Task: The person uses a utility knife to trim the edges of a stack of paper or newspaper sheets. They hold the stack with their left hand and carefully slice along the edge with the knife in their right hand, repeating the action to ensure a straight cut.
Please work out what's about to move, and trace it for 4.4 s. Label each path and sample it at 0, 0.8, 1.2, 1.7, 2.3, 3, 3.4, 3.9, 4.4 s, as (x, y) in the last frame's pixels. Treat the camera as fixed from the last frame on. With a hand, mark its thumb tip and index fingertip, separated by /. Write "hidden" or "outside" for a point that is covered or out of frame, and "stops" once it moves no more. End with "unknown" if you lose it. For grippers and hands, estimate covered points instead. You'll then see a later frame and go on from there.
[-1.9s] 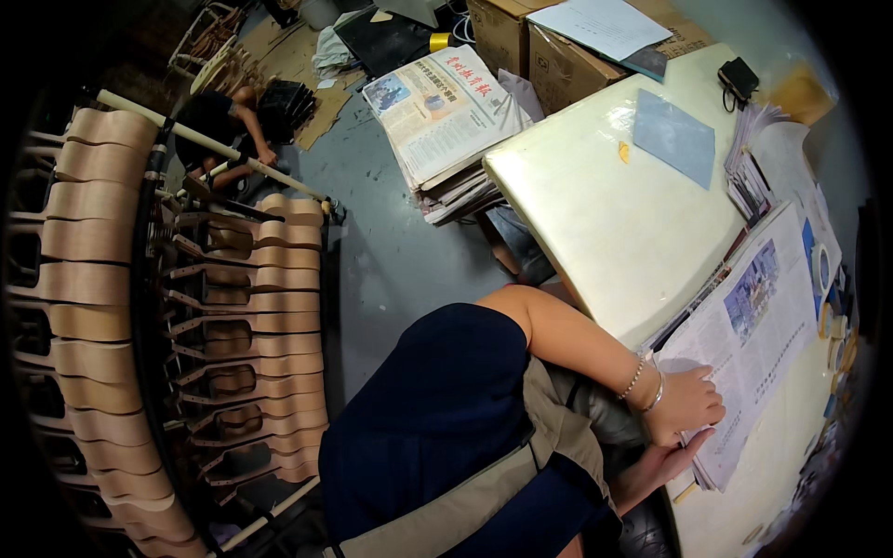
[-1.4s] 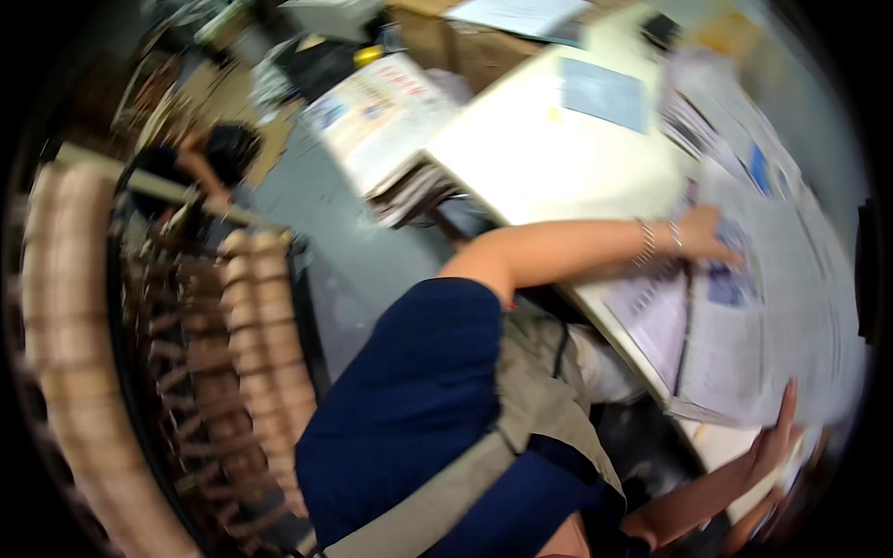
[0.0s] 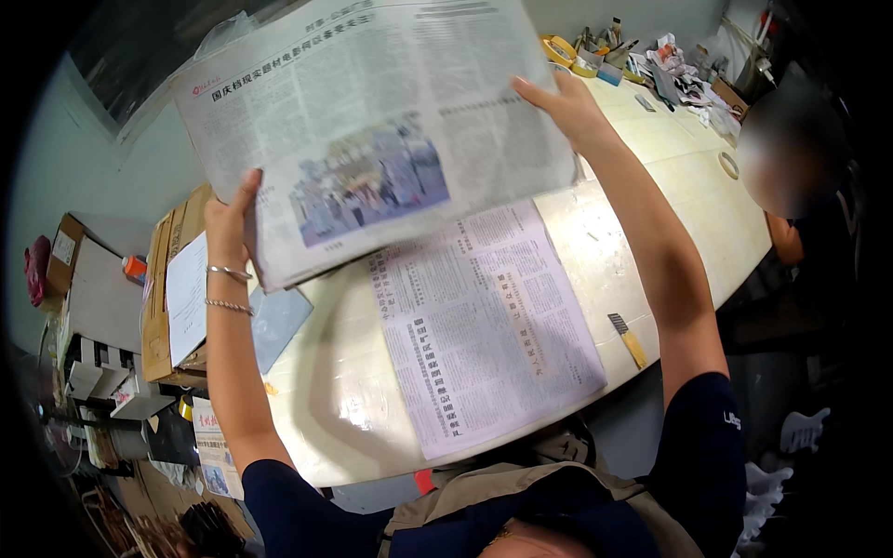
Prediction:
thick newspaper stack with a colour photo: (377, 133) (345, 124) (368, 149) (389, 145) stops
thin bundle of folded newspaper sheets: (486, 328) (486, 328) (486, 328) (486, 328) (446, 308) (442, 304) (440, 298) (441, 291) (460, 295)
white masking tape roll: (438, 117) (438, 117) (516, 61) (466, 111) stops
yellow utility knife: (628, 340) (628, 340) (628, 340) (628, 340) (620, 342) (633, 376) (628, 381) (616, 385) (617, 392)
left hand: (255, 174)/(253, 174) (369, 93)/(351, 112) (458, 126)/(454, 107) (484, 284)/(486, 250) (567, 378)/(589, 364) (579, 406)/(596, 362) (570, 378)/(591, 356) (561, 385)/(562, 369) (577, 406)/(599, 396)
right hand: (510, 85)/(514, 85) (429, 93)/(432, 89) (503, 78)/(508, 75) (486, 123)/(489, 108) (619, 358)/(632, 354) (627, 386)/(628, 380) (623, 390)/(623, 385) (611, 394)/(613, 389) (613, 397)/(613, 392)

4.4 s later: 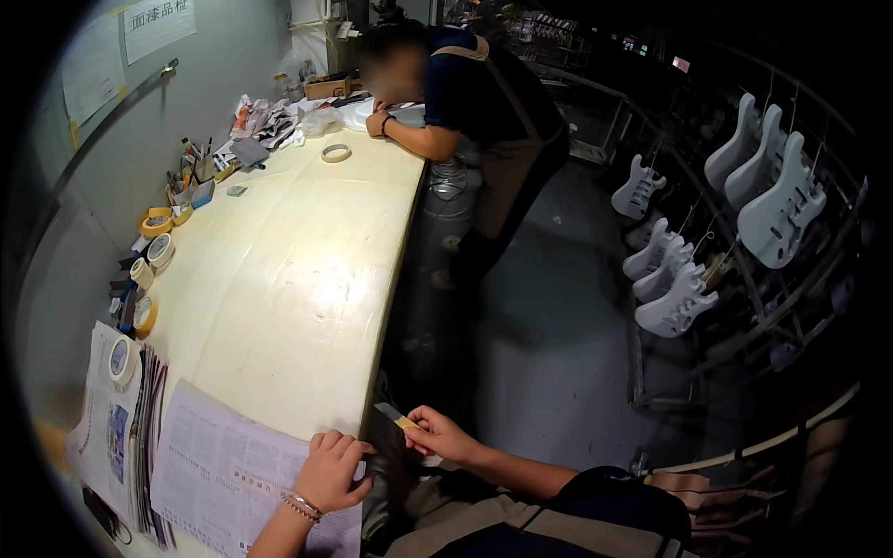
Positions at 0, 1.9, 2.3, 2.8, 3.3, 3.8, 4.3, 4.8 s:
thin bundle of folded newspaper sheets: (251, 477) (252, 494) (269, 501) stops
yellow utility knife: (402, 421) (386, 437) (395, 428) (394, 430) (349, 434) (332, 448) (339, 438) (362, 442)
left hand: (368, 476)/(370, 454) (328, 479)/(319, 476) (339, 487)/(330, 475) (338, 488)/(332, 487) (335, 495)/(340, 492) (328, 486)/(316, 484) (323, 486)/(315, 488) (331, 497)/(324, 489)
right hand: (401, 430)/(400, 424) (388, 440)/(388, 436) (400, 436)/(399, 430) (399, 440)/(398, 432) (356, 466)/(356, 467) (340, 487)/(355, 484) (345, 471)/(346, 467) (380, 450)/(361, 433)

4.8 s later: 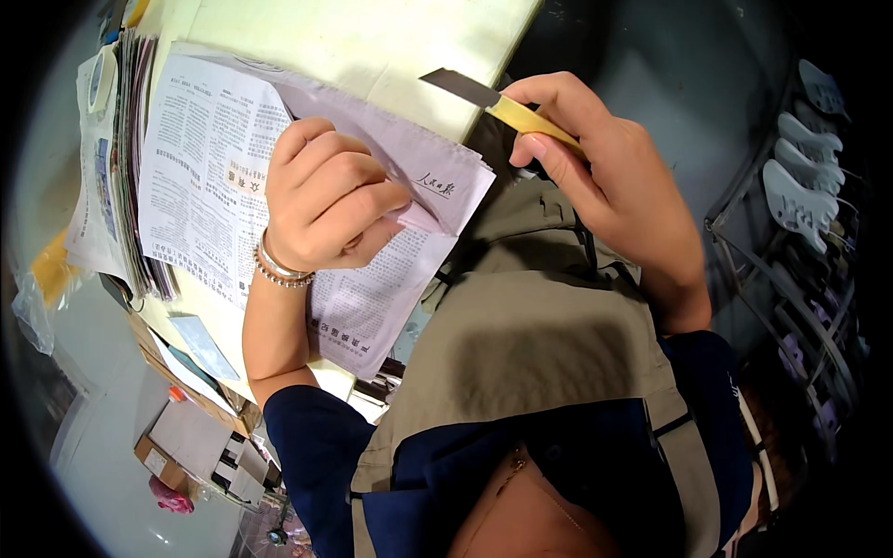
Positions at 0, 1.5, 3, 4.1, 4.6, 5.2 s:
thin bundle of folded newspaper sheets: (296, 202) (302, 202) (302, 249) (312, 209) stops
yellow utility knife: (508, 110) (511, 140) (505, 272) (554, 173) (543, 186) (547, 174)
left hand: (402, 201)/(394, 189) (427, 188)/(426, 155) (402, 195)/(385, 178) (394, 189)/(427, 177) (381, 203)/(396, 199) (389, 211)/(393, 207)
right hand: (531, 137)/(506, 91) (497, 125)/(507, 125) (511, 269)/(501, 262) (565, 171)/(556, 157) (556, 188)/(550, 172) (560, 175)/(552, 158)

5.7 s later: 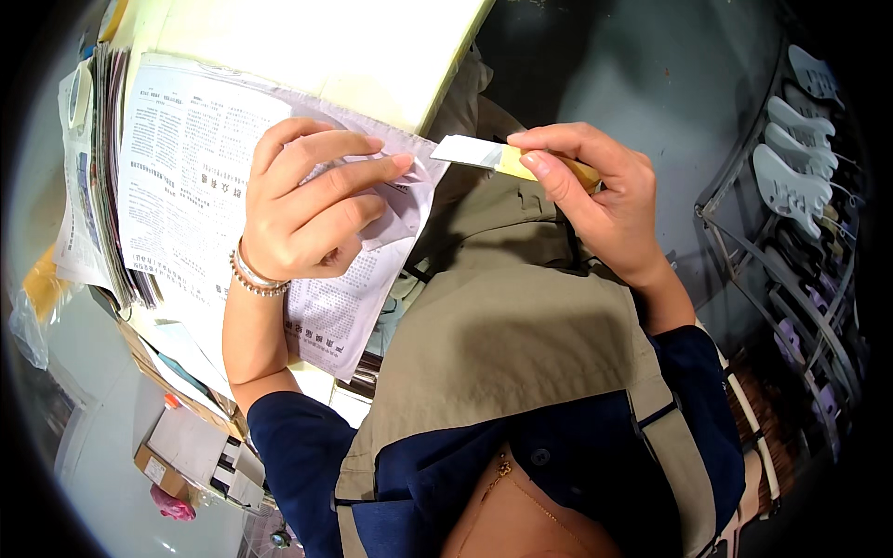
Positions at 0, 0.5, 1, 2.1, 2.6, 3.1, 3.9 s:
thin bundle of folded newspaper sheets: (271, 204) (265, 209) (267, 209) (260, 233) (296, 271) (288, 283) (269, 214)
yellow utility knife: (512, 160) (497, 149) (486, 114) (454, 189) (419, 288) (397, 352) (492, 207)
left hand: (357, 196)/(356, 206) (359, 197)/(375, 197) (367, 197)/(395, 187) (358, 190)/(375, 183) (321, 149)/(304, 139) (281, 163)/(283, 130) (334, 217)/(346, 204)
right hand: (526, 159)/(517, 141) (510, 131)/(498, 125) (482, 95)/(496, 100) (446, 186)/(446, 182) (377, 354)/(375, 343) (402, 353)/(400, 343) (508, 201)/(495, 186)

